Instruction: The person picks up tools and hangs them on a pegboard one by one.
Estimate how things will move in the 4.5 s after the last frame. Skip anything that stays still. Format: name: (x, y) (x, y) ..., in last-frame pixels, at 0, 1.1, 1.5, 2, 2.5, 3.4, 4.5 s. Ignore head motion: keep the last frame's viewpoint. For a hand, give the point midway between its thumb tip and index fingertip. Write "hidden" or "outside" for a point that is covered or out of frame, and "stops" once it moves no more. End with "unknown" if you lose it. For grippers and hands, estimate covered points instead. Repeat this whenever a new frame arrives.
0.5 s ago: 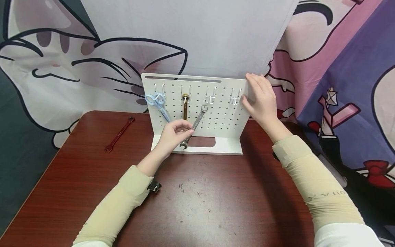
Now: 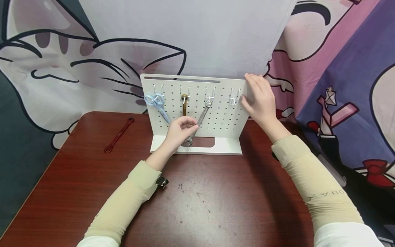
silver wrench: (199, 123) (204, 117) (204, 117) (207, 113) stops
left hand: (197, 125) (202, 120) (203, 119) (201, 122) (189, 132) (157, 137) (130, 134)

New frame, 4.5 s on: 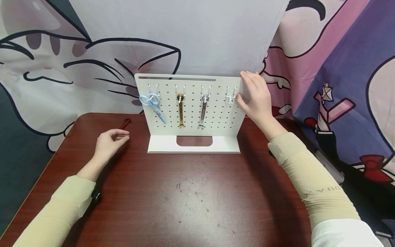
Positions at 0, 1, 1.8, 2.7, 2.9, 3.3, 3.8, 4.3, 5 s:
red wrench: (116, 136) (117, 135) (116, 135) (116, 135) (117, 135) (116, 136) (117, 138) (117, 138) (123, 142)
left hand: (126, 135) (115, 132) (115, 133) (115, 135) (115, 135) (114, 137) (115, 138) (116, 140) (123, 144)

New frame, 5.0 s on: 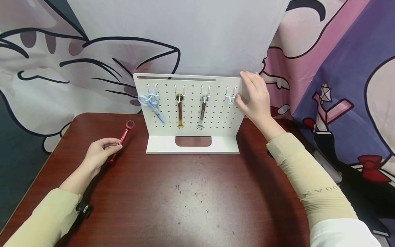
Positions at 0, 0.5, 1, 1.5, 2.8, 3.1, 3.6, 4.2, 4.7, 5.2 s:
red wrench: (121, 143) (138, 143) (158, 141) (179, 140) (221, 124) (221, 122) (222, 117) (225, 115) stops
left hand: (121, 144) (136, 145) (157, 144) (178, 142) (222, 126) (221, 123) (223, 119) stops

